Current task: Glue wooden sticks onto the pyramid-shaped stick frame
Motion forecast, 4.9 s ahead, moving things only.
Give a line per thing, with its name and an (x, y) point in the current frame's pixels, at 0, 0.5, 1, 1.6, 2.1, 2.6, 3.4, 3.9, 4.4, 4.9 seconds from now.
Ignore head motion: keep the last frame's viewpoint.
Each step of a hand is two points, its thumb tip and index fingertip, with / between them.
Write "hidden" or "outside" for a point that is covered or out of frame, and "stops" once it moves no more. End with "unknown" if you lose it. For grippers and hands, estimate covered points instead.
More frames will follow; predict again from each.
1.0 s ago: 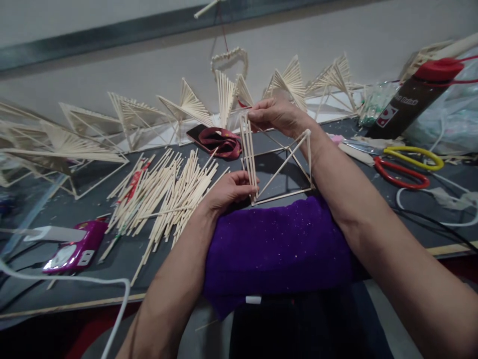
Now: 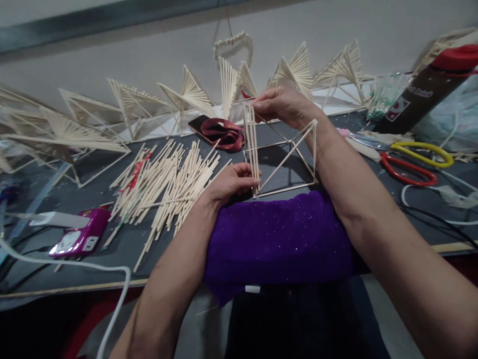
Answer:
pink hot glue gun: (345, 134) (345, 134) (345, 134) (351, 106) (315, 187) (294, 203) (293, 200) (293, 199) (291, 203) (290, 207)
right hand: (250, 107)/(252, 112) (351, 26)/(338, 36) (401, 135)/(402, 136) (351, 128)/(350, 132) (323, 193)/(325, 178) (310, 210)/(310, 194) (308, 210)/(308, 193) (307, 209)/(305, 192) unknown

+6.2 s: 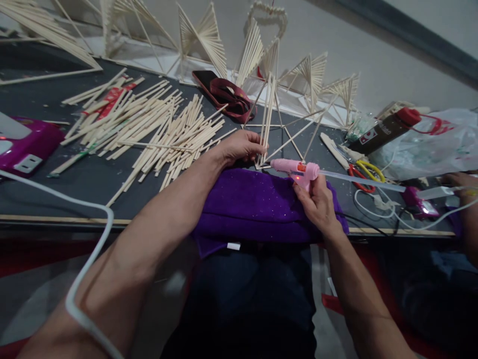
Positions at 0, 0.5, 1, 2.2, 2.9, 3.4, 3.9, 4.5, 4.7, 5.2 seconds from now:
pink hot glue gun: (300, 171) (300, 170) (298, 170) (324, 161) (333, 152) (337, 147) stops
right hand: (297, 187)/(306, 187) (298, 187)/(304, 181) (298, 187)/(299, 178) (322, 175)/(322, 171) unknown

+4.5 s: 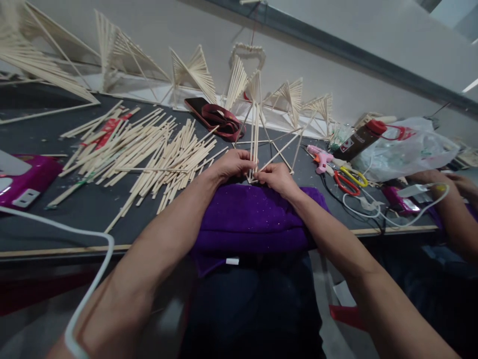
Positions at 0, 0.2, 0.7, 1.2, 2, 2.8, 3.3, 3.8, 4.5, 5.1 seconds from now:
left hand: (255, 169)/(255, 167) (256, 168)/(255, 167) (257, 167)/(255, 167) (255, 168)/(254, 167) (252, 166)/(250, 161) (252, 156)/(249, 153) (251, 159)/(250, 153) (238, 149)/(236, 142) (202, 134)/(200, 131) (193, 197)/(192, 196)
right hand: (253, 175)/(257, 180) (253, 174)/(256, 179) (256, 173)/(257, 178) (256, 176)/(256, 179) (312, 146)/(311, 138) (298, 157)/(294, 158) (290, 163)/(285, 164) (310, 159)/(298, 162) (213, 207)/(212, 206) (217, 220)/(223, 214)

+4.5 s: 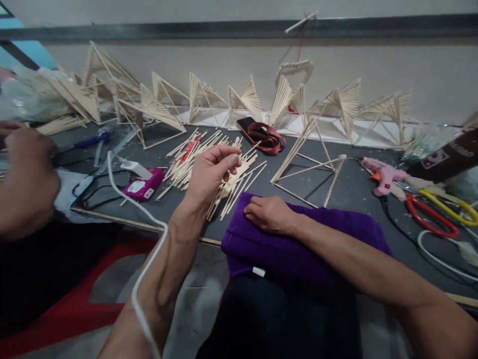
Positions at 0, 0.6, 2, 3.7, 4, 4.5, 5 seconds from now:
pile of wooden sticks: (209, 165) (209, 165) (209, 165) (219, 172) (218, 173) (221, 174) (219, 177)
left hand: (239, 157)/(238, 153) (232, 204)/(232, 203) (194, 204)/(189, 201) (208, 162)/(209, 159) (200, 159)/(203, 154) (217, 163)/(217, 161) (215, 155)/(215, 158)
right hand: (246, 216)/(247, 213) (248, 228)/(255, 223) (251, 217)/(254, 212) stops

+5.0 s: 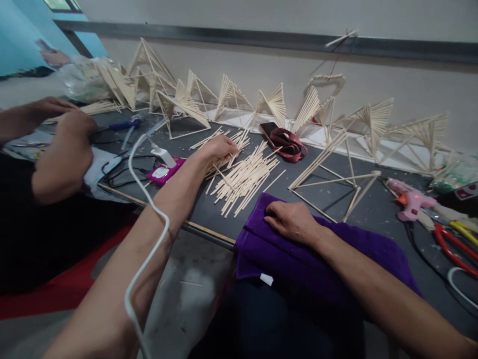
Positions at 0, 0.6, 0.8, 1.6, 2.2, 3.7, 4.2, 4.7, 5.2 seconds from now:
wooden stick: hidden hidden hidden hidden hidden hidden (276, 127) (374, 140) (352, 147)
left hand: (239, 153)/(237, 155) (218, 155)/(219, 156) (226, 164)/(229, 165) (227, 169)/(234, 166) (203, 158)/(203, 158) (207, 163)/(205, 163) (282, 154)/(279, 153) (339, 182)/(335, 176) (302, 166)/(303, 162)
right hand: (267, 219)/(268, 215) (268, 219)/(269, 215) (268, 219)/(268, 215) (267, 219)/(268, 216) (267, 220)/(268, 216) (268, 219)/(268, 215) (296, 187)/(294, 191) (430, 82)/(417, 89) (384, 107)/(387, 109)

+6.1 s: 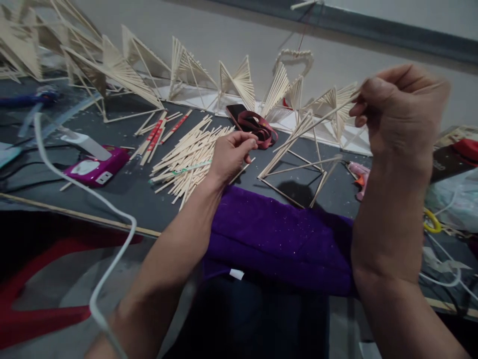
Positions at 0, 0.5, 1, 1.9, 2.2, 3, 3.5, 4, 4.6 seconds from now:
pile of wooden sticks: (194, 157) (199, 157) (197, 158) (195, 160) (200, 162) (192, 152) (184, 154) stops
wooden stick: (320, 122) (324, 123) (321, 126) (316, 132) (318, 132) (318, 134) (318, 136) stops
left hand: (251, 143)/(255, 142) (219, 175)/(218, 167) unknown
right hand: (359, 86)/(368, 88) (360, 87)/(370, 80) (355, 92)/(366, 86) (344, 101)/(356, 94) (348, 100)/(358, 93) (343, 100)/(355, 97) (345, 106)/(355, 97) (344, 106)/(356, 99) (339, 108)/(352, 102)

